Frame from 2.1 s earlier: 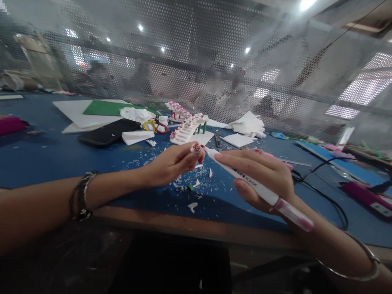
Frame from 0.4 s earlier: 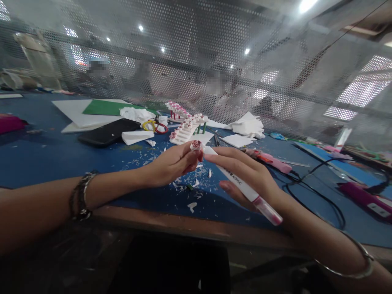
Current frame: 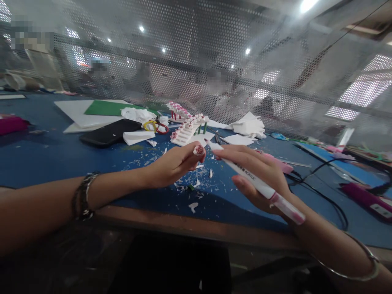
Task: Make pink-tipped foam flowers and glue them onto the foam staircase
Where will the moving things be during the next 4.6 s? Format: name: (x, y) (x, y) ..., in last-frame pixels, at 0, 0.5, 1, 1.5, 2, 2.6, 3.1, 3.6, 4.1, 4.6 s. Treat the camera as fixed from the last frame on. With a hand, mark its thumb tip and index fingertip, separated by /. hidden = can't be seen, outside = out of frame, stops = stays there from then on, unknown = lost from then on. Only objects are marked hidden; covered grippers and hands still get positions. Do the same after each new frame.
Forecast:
white marker with pink cap: (252, 179) (257, 181) (253, 178) (255, 180) (248, 186) (238, 184) (238, 183) (233, 180) (230, 178) (225, 182)
left hand: (201, 157)/(199, 165) (200, 156)/(201, 163) (202, 154)/(203, 161) (201, 152)/(202, 161) (204, 154)/(205, 167) (200, 151)/(189, 166) (200, 154)/(189, 167) (200, 156)/(191, 167) (202, 155)/(196, 167) (201, 152)/(196, 164)
right hand: (230, 181)/(213, 159) (237, 179)/(214, 165) (234, 171)/(215, 158) (235, 170)/(214, 160) (229, 174)/(213, 160) (226, 175)/(211, 165) (222, 180)/(215, 180) (225, 178)/(217, 184) (225, 178)/(219, 185) (222, 179)/(214, 183)

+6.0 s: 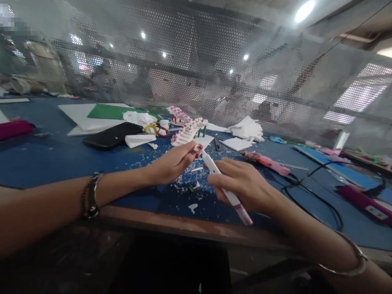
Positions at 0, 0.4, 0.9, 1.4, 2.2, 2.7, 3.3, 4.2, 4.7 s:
white marker with pink cap: (225, 186) (231, 176) (224, 179) (224, 176) (226, 179) (222, 181) (222, 183) (221, 181) (220, 188)
small pink-tipped white foam flower: (198, 149) (198, 151) (199, 149) (199, 147) (193, 154) (189, 153) (189, 156) stops
left hand: (196, 152)/(195, 161) (193, 154)/(193, 161) (193, 155)/(196, 159) (194, 152)/(194, 162) (193, 160)/(181, 164) (190, 158)/(177, 163) (190, 160)/(176, 165) stops
right hand: (221, 178)/(214, 183) (221, 175)/(216, 180) (218, 178)/(213, 183) (217, 177)/(212, 180) (213, 180)/(212, 182) (213, 182)/(208, 184) (214, 181)/(212, 184) (212, 182)/(215, 188) (204, 190)/(219, 191)

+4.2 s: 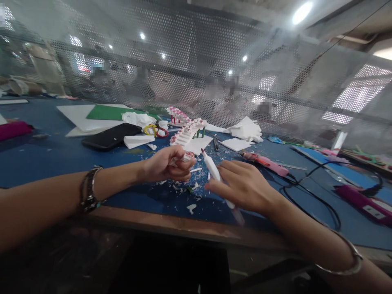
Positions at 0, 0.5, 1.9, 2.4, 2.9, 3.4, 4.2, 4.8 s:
white marker with pink cap: (219, 181) (219, 188) (231, 190) (224, 196) (233, 185) (232, 189) (234, 184) (234, 190)
small pink-tipped white foam flower: (187, 157) (188, 156) (198, 154) (198, 154) (198, 152) (197, 151) (194, 150) (192, 151)
left hand: (187, 162)/(174, 165) (190, 162)/(175, 166) (201, 155)/(199, 164) (201, 156)/(197, 165) (202, 158)/(193, 161) (199, 157)/(191, 161) (196, 156)/(191, 159) (195, 154)/(192, 157)
right hand: (210, 182)/(213, 188) (203, 190)/(217, 191) (210, 195)/(216, 188) (210, 186)/(217, 190) (208, 191)/(213, 178) (219, 177)/(209, 172) (221, 173)/(209, 170) (220, 178)/(205, 172)

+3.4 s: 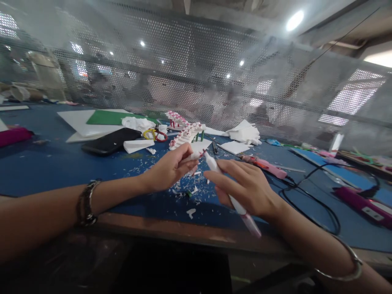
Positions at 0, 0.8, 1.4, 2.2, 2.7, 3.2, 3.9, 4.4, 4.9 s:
white marker with pink cap: (230, 194) (233, 188) (232, 194) (233, 192) (232, 191) (231, 186) (230, 196) (236, 196) (238, 184)

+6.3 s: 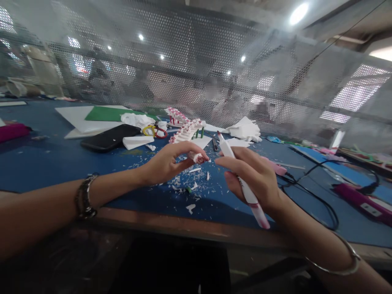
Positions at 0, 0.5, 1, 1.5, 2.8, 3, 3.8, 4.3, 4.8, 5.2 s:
white marker with pink cap: (243, 180) (235, 189) (235, 191) (240, 189) (242, 188) (235, 189) (233, 188) (230, 192) (232, 189) (235, 193)
small pink-tipped white foam flower: (197, 158) (191, 150) (192, 156) (193, 157) (192, 152) (193, 152) (193, 153) (194, 154) stops
left hand: (198, 161)/(205, 161) (190, 156)/(193, 161) (195, 162)/(190, 169) (196, 160)/(189, 172) (196, 157)/(191, 167) (195, 157)/(191, 166) (193, 155)/(194, 163) (192, 156)/(193, 162) (192, 153)/(192, 154) (191, 151)/(192, 153)
right hand: (227, 171)/(215, 167) (219, 180)/(211, 177) (220, 183)/(211, 179) (224, 185)/(209, 185) (224, 179)/(210, 181) (222, 180)/(208, 181) (221, 181)/(208, 180) (217, 182)/(206, 180) (219, 179)/(207, 178) (219, 178)/(207, 176)

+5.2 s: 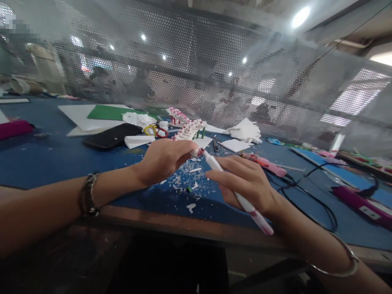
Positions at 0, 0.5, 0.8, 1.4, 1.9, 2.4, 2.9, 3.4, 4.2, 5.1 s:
white marker with pink cap: (236, 193) (231, 193) (232, 195) (231, 191) (229, 194) (231, 202) (246, 194) (241, 195) (246, 196) (257, 188)
small pink-tipped white foam flower: (197, 153) (193, 151) (194, 154) (190, 152) (190, 153) (186, 160) (185, 165) (186, 167) (186, 169) (198, 167)
left hand: (193, 150)/(194, 153) (196, 155)/(190, 165) (196, 159)/(188, 168) (194, 159)/(179, 164) (190, 160)/(176, 163) (196, 168)/(173, 168) (197, 170)/(172, 170) (195, 174)/(174, 175) (191, 173)/(172, 172) (196, 169)/(189, 179)
right hand: (219, 177)/(208, 175) (217, 184)/(207, 183) (218, 186)/(208, 185) (216, 183)/(205, 180) (215, 185)/(204, 182) (214, 195)/(203, 190) (226, 191)/(208, 194) (224, 190)/(205, 196) (224, 191)/(202, 181) (236, 181)/(211, 177)

